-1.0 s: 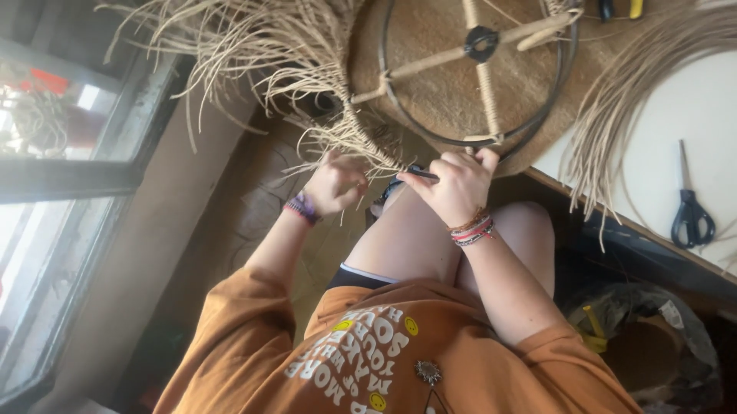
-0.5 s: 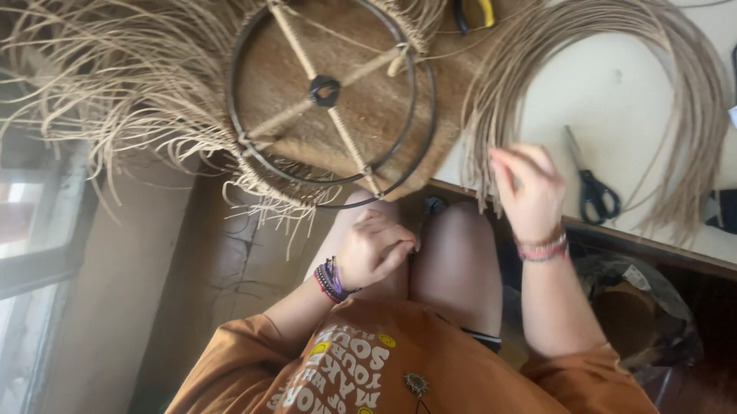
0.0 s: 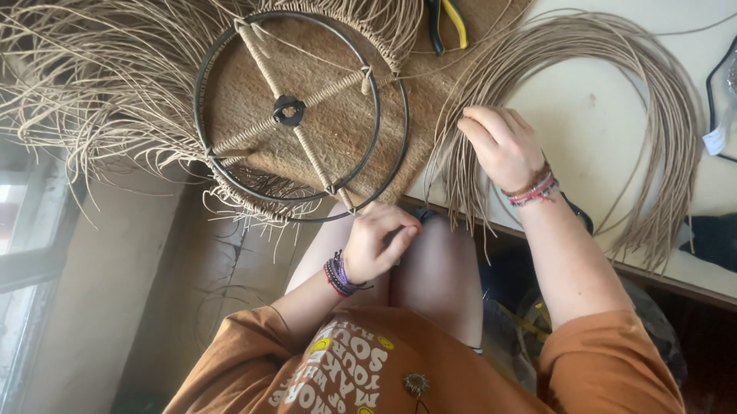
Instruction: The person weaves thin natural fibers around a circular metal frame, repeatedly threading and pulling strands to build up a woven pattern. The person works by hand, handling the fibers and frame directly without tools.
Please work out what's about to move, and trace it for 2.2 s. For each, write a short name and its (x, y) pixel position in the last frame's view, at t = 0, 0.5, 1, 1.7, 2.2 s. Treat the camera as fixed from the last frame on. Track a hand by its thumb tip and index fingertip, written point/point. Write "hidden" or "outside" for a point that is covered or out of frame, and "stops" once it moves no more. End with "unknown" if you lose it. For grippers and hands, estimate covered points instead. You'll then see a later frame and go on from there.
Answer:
single tan fiber strand: hidden (432, 244) (322, 285) (389, 307) (365, 279)
left hand: (414, 230)/(421, 229) (380, 190)/(400, 193) (134, 226)/(159, 233) (387, 299)/(402, 291) (272, 220)/(290, 226)
right hand: (466, 122)/(460, 123) (472, 253)/(455, 263) (487, 279)/(477, 278) (399, 294)/(403, 296) (426, 291)/(414, 290)

